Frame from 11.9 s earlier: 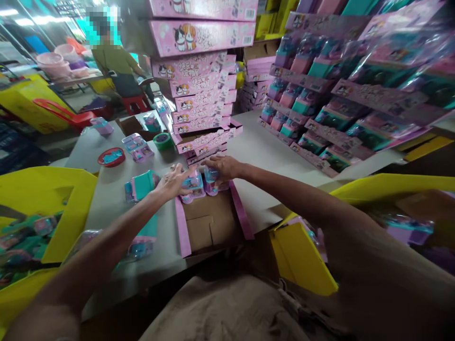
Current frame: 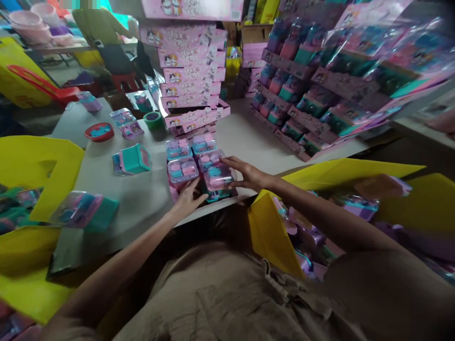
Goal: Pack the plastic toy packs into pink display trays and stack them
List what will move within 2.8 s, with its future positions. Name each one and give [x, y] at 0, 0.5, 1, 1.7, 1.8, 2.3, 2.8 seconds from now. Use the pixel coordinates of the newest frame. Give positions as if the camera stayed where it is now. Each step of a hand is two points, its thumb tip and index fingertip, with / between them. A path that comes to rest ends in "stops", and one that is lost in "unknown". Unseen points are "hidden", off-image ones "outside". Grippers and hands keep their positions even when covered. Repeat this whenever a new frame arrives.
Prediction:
teal toy pack: [219, 182] [225, 182] [226, 173] stops
teal toy pack: [87, 211] [87, 211] [102, 206] [187, 193] [187, 190] [190, 191] [190, 188]
left hand: [209, 194]/[204, 177] [208, 199]/[206, 192] [106, 207]/[85, 191] [181, 206]/[176, 206] [181, 205]/[172, 198] [183, 203]/[179, 194] [168, 186]/[165, 178]
right hand: [226, 186]/[217, 158] [237, 194]/[234, 192] [205, 183]/[196, 180] [196, 203]/[174, 179] [196, 199]/[175, 179] [193, 191]/[181, 183] [190, 200]/[181, 172]

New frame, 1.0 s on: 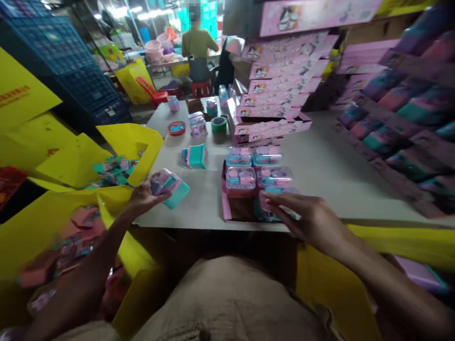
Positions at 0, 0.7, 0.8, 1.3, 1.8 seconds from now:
teal toy pack: [168, 188] [244, 203] [242, 199] [241, 200] [243, 197]
left hand: [171, 189]/[161, 172] [233, 213]/[226, 209] [229, 210]/[222, 200] [228, 207]/[225, 197] [221, 187]/[218, 178]
right hand: [271, 201]/[260, 194] [249, 215]/[234, 185] [248, 211]/[232, 184] [244, 200]/[234, 189] [243, 210]/[240, 179]

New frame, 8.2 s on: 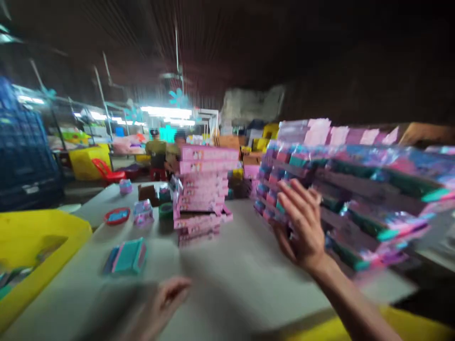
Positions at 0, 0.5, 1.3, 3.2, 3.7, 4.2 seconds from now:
pink cardboard display tray: [208, 154] [208, 154] [201, 149] [216, 303] [216, 303] [188, 298]
left hand: [191, 282]/[193, 281] [120, 287]/[132, 277] [160, 262]/[166, 257] unknown
right hand: [272, 213]/[282, 191] [178, 149]/[184, 142] [201, 150]/[205, 155] [345, 327]/[341, 319] unknown

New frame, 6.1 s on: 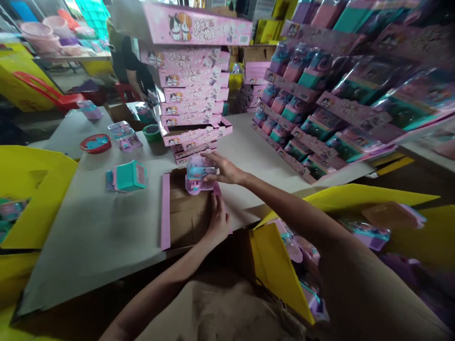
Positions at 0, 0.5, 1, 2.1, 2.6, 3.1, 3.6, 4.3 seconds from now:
purple toy pack: hidden hidden hidden hidden [324, 238] [252, 218] [228, 221] [230, 213]
left hand: [229, 216]/[222, 194] [194, 185]/[180, 170] [198, 185]/[190, 165] unknown
right hand: [200, 180]/[198, 155] [216, 183]/[217, 174] [218, 189]/[216, 188] unknown

